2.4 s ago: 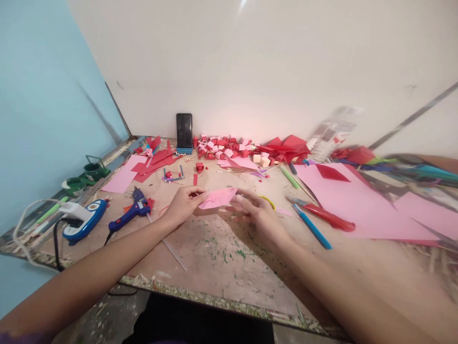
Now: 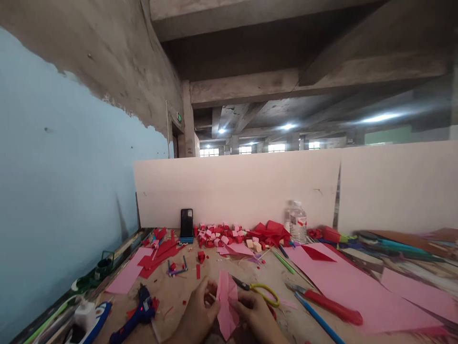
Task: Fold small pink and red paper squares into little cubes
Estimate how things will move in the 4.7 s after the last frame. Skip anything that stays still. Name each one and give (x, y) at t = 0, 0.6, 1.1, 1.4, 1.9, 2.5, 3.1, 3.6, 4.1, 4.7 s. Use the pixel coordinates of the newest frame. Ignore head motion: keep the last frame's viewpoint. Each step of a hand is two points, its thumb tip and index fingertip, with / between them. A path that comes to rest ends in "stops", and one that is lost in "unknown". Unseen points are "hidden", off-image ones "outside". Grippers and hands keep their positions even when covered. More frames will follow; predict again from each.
pink folded paper: (227, 304) (223, 308) (221, 310) (220, 317) (221, 311) (222, 311) (222, 315) (227, 320) (223, 327) (230, 326)
left hand: (220, 304)/(220, 299) (217, 303)/(221, 296) (219, 302)/(222, 304) (217, 302)/(217, 301) (216, 300)/(215, 301) (215, 302)/(214, 298) (217, 304)/(215, 303) (219, 307)/(221, 309) (222, 307)/(213, 306) (221, 309)/(220, 309)
right hand: (227, 304)/(234, 319) (223, 299)/(228, 315) (223, 302)/(225, 315) (223, 303)/(223, 308) (223, 300)/(227, 320) (225, 302)/(225, 316) (224, 303)/(226, 317) (223, 301)/(227, 319) (219, 314)/(223, 327) (221, 304)/(234, 323)

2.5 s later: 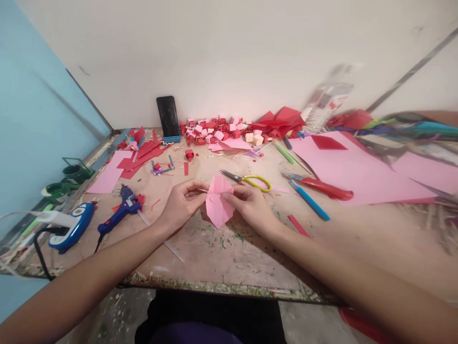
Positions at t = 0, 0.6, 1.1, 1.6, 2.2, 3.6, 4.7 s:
pink folded paper: (219, 201) (218, 204) (224, 208) (219, 213) (227, 213) (221, 218) (216, 213)
left hand: (211, 195)/(210, 191) (213, 196)/(211, 194) (215, 200)/(218, 200) (218, 200)/(208, 198) (217, 201)/(216, 199) (214, 202)/(214, 206) (213, 197)/(215, 199)
right hand: (223, 194)/(222, 203) (221, 195)/(222, 205) (220, 193)/(224, 206) (215, 204)/(218, 212) (217, 198)/(231, 210) (217, 202)/(221, 215) (215, 198)/(218, 200)

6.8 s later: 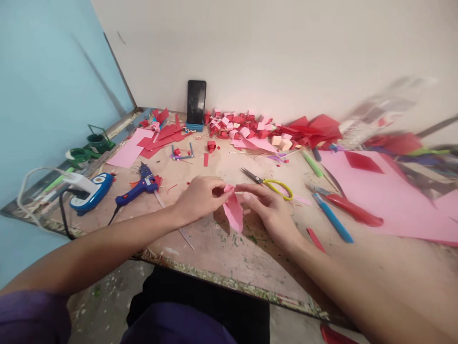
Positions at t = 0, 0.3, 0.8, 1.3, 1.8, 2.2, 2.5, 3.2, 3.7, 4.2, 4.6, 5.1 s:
pink folded paper: (233, 208) (235, 204) (242, 203) (242, 203) (241, 203) (240, 206) (239, 207) (240, 208) (240, 203) (235, 208) stops
left hand: (231, 190)/(227, 199) (226, 189)/(221, 196) (230, 196)/(228, 199) (233, 198)/(233, 200) (232, 196)/(226, 201) (231, 195)/(226, 200) (232, 195)/(227, 201) (233, 197)/(227, 204) (232, 188)/(225, 195) (234, 192)/(231, 193) (231, 196)/(234, 200) (234, 196)/(237, 200)
right hand: (240, 191)/(235, 188) (235, 200)/(232, 185) (238, 195)/(233, 202) (239, 197)/(234, 202) (239, 199)/(239, 213) (232, 204)/(228, 205) (238, 202)/(233, 211) (241, 205)/(241, 218) (242, 192)/(234, 195) (242, 194)/(239, 193) stops

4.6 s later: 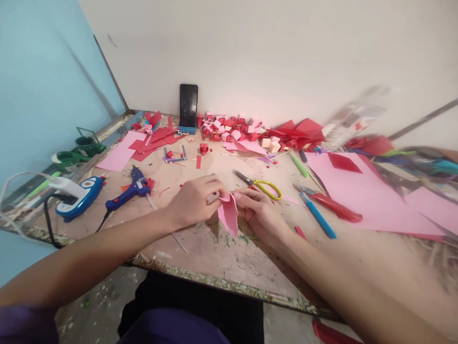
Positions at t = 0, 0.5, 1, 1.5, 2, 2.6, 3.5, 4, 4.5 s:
pink folded paper: (228, 213) (226, 211) (222, 216) (223, 215) (227, 192) (232, 184) (231, 187) (233, 190) (233, 197)
left hand: (222, 196)/(225, 200) (225, 197)/(227, 200) (222, 198)/(227, 201) (219, 198)/(223, 200) (221, 190)/(219, 188) (227, 192)/(223, 190) (230, 193)/(228, 190) (232, 198)/(229, 194) (230, 199)/(226, 189)
right hand: (233, 194)/(231, 195) (233, 195)/(231, 194) (227, 196)/(227, 196) (225, 198)/(224, 195) (223, 204)/(223, 182) (232, 192)/(230, 187) (235, 191)/(238, 189) (236, 192)/(234, 191) (233, 194)/(238, 190)

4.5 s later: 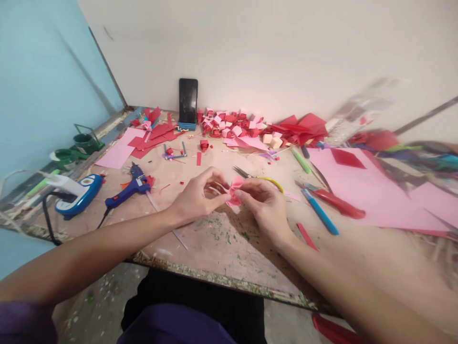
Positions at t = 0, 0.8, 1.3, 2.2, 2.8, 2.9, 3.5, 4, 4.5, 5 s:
pink folded paper: (235, 194) (223, 194) (223, 198) (235, 194) (232, 195) (230, 197) (235, 195) (233, 194) (234, 195) (228, 196)
left hand: (231, 196)/(228, 186) (227, 189)/(228, 183) (228, 190)/(224, 197) (232, 196)/(230, 196) (229, 193)/(226, 200) (227, 193)/(226, 199) (234, 201)/(232, 201) (231, 199)/(235, 197) (230, 197)/(234, 197) (230, 194)/(227, 190)
right hand: (234, 191)/(239, 187) (231, 193)/(230, 192) (230, 193)/(227, 194) (238, 189)/(236, 188) (235, 191)/(235, 193) (233, 192)/(232, 195) (234, 191)/(235, 194) (233, 192)/(232, 192) (233, 191)/(234, 192) (236, 192)/(230, 193)

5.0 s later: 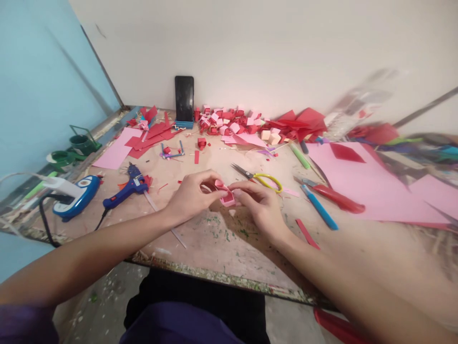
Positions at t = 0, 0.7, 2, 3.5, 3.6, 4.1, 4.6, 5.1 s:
left hand: (228, 192)/(224, 188) (224, 191)/(230, 188) (224, 185)/(226, 170) (227, 192)/(232, 189) (228, 191)/(233, 189) (229, 192)/(231, 192) (236, 200)/(234, 189) (236, 202)/(235, 191)

